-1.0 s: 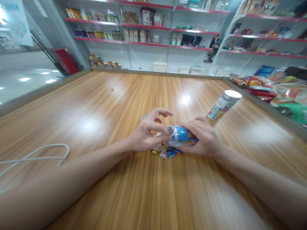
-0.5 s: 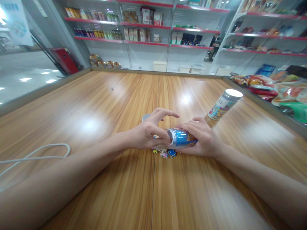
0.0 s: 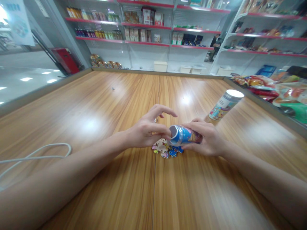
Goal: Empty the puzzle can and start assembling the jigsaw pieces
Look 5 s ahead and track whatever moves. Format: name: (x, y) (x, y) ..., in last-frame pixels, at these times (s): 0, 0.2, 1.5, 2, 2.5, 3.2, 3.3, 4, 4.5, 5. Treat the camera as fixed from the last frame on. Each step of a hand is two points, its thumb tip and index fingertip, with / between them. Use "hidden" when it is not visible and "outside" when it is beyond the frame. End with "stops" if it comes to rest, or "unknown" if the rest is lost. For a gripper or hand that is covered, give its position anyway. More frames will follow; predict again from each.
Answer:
clear plastic puzzle can: (189, 135) (196, 131) hidden (277, 126) stops
cartoon picture sheet: (185, 135) (182, 129) (151, 122) (161, 121) (164, 133) (171, 120) (172, 119) (179, 116) (174, 117) (172, 116)
left hand: (170, 135)/(170, 139) (168, 133)/(167, 133) (151, 102)/(157, 113) (153, 102)/(165, 110) (159, 106)/(155, 115) (164, 119)/(163, 115) (163, 117)/(162, 116) (156, 116)/(158, 107) (150, 115)/(153, 109) (164, 126)/(170, 118)
right hand: (183, 148)/(179, 129) (183, 141)/(183, 126) unknown

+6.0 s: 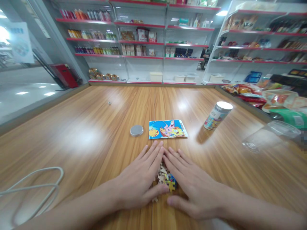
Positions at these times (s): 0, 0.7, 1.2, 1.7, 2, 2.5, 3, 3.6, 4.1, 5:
pile of jigsaw pieces: (166, 177) (166, 177) (165, 189) (165, 190) (162, 193) (162, 193) (163, 193) (163, 189) (163, 190) (162, 192)
left hand: (168, 189)/(168, 150) (163, 181)/(167, 151) (167, 180)/(168, 152) (160, 167)/(166, 165) (161, 161)/(165, 157) (161, 165)/(166, 160) (160, 169)/(162, 170) (158, 160)/(164, 158) (158, 158)/(156, 161) (155, 158)/(155, 160)
right hand: (168, 200)/(163, 156) (167, 193)/(162, 156) (168, 184)/(161, 155) (169, 172)/(164, 171) (172, 165)/(168, 165) (173, 166)/(168, 164) (174, 166)/(173, 168) (178, 158)/(177, 156) (177, 157)/(179, 160) (173, 170)/(175, 174)

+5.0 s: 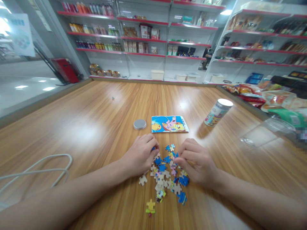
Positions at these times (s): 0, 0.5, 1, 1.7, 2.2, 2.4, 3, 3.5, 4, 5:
left hand: (157, 150)/(158, 151) (158, 155)/(158, 154) (156, 154)/(160, 155) (161, 160)/(164, 157) (162, 161)/(162, 158) (161, 160)/(161, 158) (161, 153)/(160, 154) (163, 159)/(164, 159) (161, 158)/(165, 160) (162, 168)/(170, 167)
right hand: (175, 160)/(177, 163) (171, 170)/(169, 169) (173, 167)/(172, 166) (173, 167)/(170, 160) (173, 164)/(167, 164) (176, 163)/(171, 164) (176, 160)/(173, 160) (173, 160)/(172, 161) (174, 160)/(175, 162) (178, 173)/(176, 170)

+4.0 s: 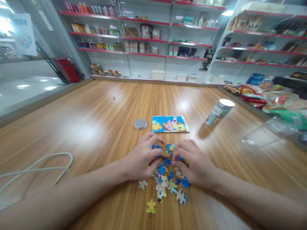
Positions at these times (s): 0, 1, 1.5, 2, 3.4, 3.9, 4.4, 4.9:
left hand: (162, 158)/(166, 160) (163, 168)/(171, 167) (162, 164)/(164, 166) (164, 165)/(167, 165) (164, 164)/(171, 157) (165, 173)/(172, 170) (165, 173)/(164, 173) (164, 164)/(159, 167)
right hand: (175, 161)/(176, 162) (179, 174)/(177, 170) (177, 169)/(176, 168) (173, 169)/(177, 164) (180, 161)/(176, 161) (176, 168)/(175, 167) (178, 171)/(172, 167) (180, 169)/(176, 167)

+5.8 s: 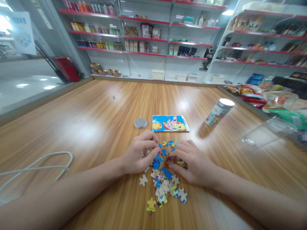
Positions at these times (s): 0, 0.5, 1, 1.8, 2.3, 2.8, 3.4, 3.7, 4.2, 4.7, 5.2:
left hand: (159, 149)/(161, 155) (158, 145)/(160, 152) (158, 144)/(159, 152) (158, 146)/(159, 153) (156, 141)/(157, 150) (152, 141)/(153, 144) (148, 164)/(147, 163) (152, 158)/(147, 159) (144, 146)/(148, 154) (137, 151)/(143, 148) (142, 168)/(141, 165)
right hand: (171, 166)/(172, 162) (174, 164)/(173, 163) (174, 163)/(172, 163) (178, 167)/(173, 169) (175, 167)/(175, 167) (176, 171)/(174, 173) (177, 171)/(174, 175) (177, 174)/(173, 177) stops

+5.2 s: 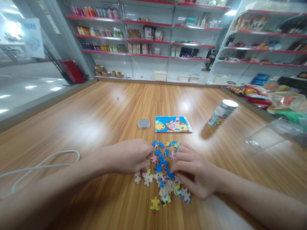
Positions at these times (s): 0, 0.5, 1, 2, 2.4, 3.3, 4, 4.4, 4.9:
left hand: (146, 168)/(145, 164) (146, 157)/(151, 162) (139, 158)/(141, 164) (142, 158)/(142, 162) (144, 157)/(146, 159) (146, 157)/(146, 159) (146, 160)/(144, 156) (144, 153)/(143, 159) (145, 148)/(145, 148)
right hand: (180, 176)/(175, 177) (177, 168)/(175, 172) (177, 165)/(173, 167) stops

